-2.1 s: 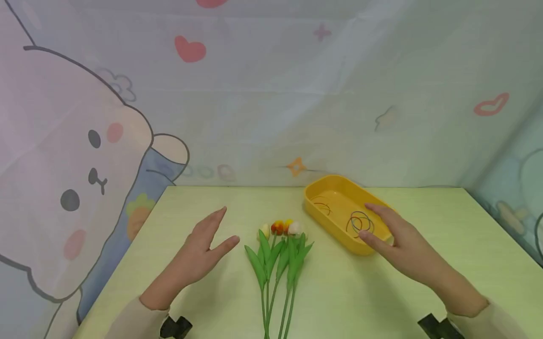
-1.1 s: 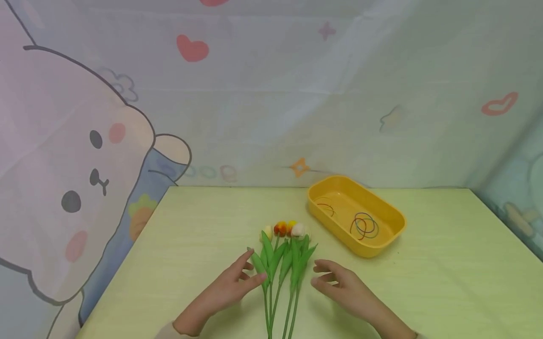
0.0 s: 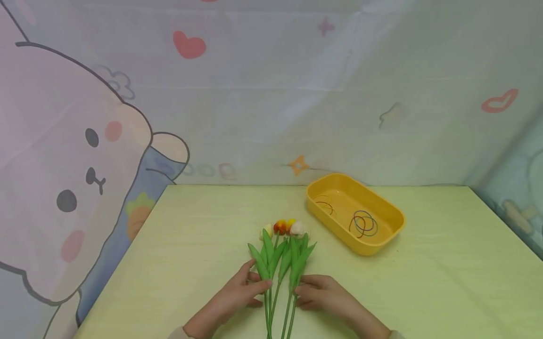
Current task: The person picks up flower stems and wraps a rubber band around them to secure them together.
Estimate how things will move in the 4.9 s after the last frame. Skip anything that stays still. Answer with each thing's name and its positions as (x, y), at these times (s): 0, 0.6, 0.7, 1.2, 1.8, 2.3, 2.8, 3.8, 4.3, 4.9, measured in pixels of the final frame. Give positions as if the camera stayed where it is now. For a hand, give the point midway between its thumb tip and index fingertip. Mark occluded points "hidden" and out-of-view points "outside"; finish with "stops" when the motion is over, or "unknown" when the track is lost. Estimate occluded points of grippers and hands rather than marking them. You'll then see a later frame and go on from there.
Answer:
left hand: (262, 263) (266, 267) (266, 268) (268, 271) (270, 274) (275, 277) (280, 281) (282, 285) (283, 288) (287, 291)
right hand: (294, 277) (284, 280) (283, 280) (280, 282) (280, 283) (278, 286) (278, 288) (276, 294) stops

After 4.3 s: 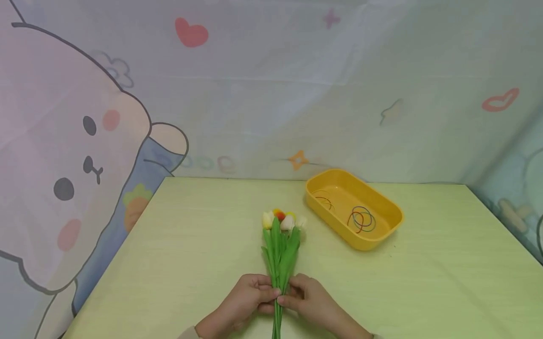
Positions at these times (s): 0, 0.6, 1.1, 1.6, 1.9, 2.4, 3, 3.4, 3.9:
bunch of artificial tulips: (280, 272) (279, 270) (274, 260) (251, 246) (245, 244) (246, 245) (250, 244) (250, 245) (238, 241)
left hand: (281, 282) (285, 284) (282, 272) (263, 250) (258, 245) (260, 246) (268, 247) (266, 250) (256, 243)
right hand: (275, 288) (278, 288) (276, 270) (269, 277) (267, 283) (268, 279) (270, 276) (266, 279) (274, 267)

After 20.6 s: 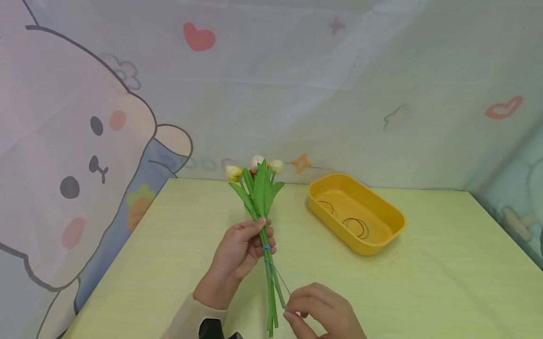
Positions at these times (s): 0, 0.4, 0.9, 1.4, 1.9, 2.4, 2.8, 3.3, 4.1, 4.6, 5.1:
bunch of artificial tulips: (261, 217) (274, 224) (287, 235) (292, 240) (291, 239) (288, 238) (287, 236) (284, 233) (270, 237) (268, 245) (269, 253)
blue rubber band: (272, 266) (281, 275) (290, 284) (292, 288) (291, 288) (290, 286) (289, 283) (287, 279) (275, 272) (271, 278) (271, 283)
left hand: (268, 219) (279, 227) (293, 241) (299, 248) (298, 248) (297, 245) (295, 244) (292, 241) (280, 241) (275, 248) (276, 253)
right hand: (284, 305) (294, 287) (299, 283) (297, 282) (295, 284) (304, 281) (348, 252) (376, 219) (377, 217) (365, 229) (357, 237)

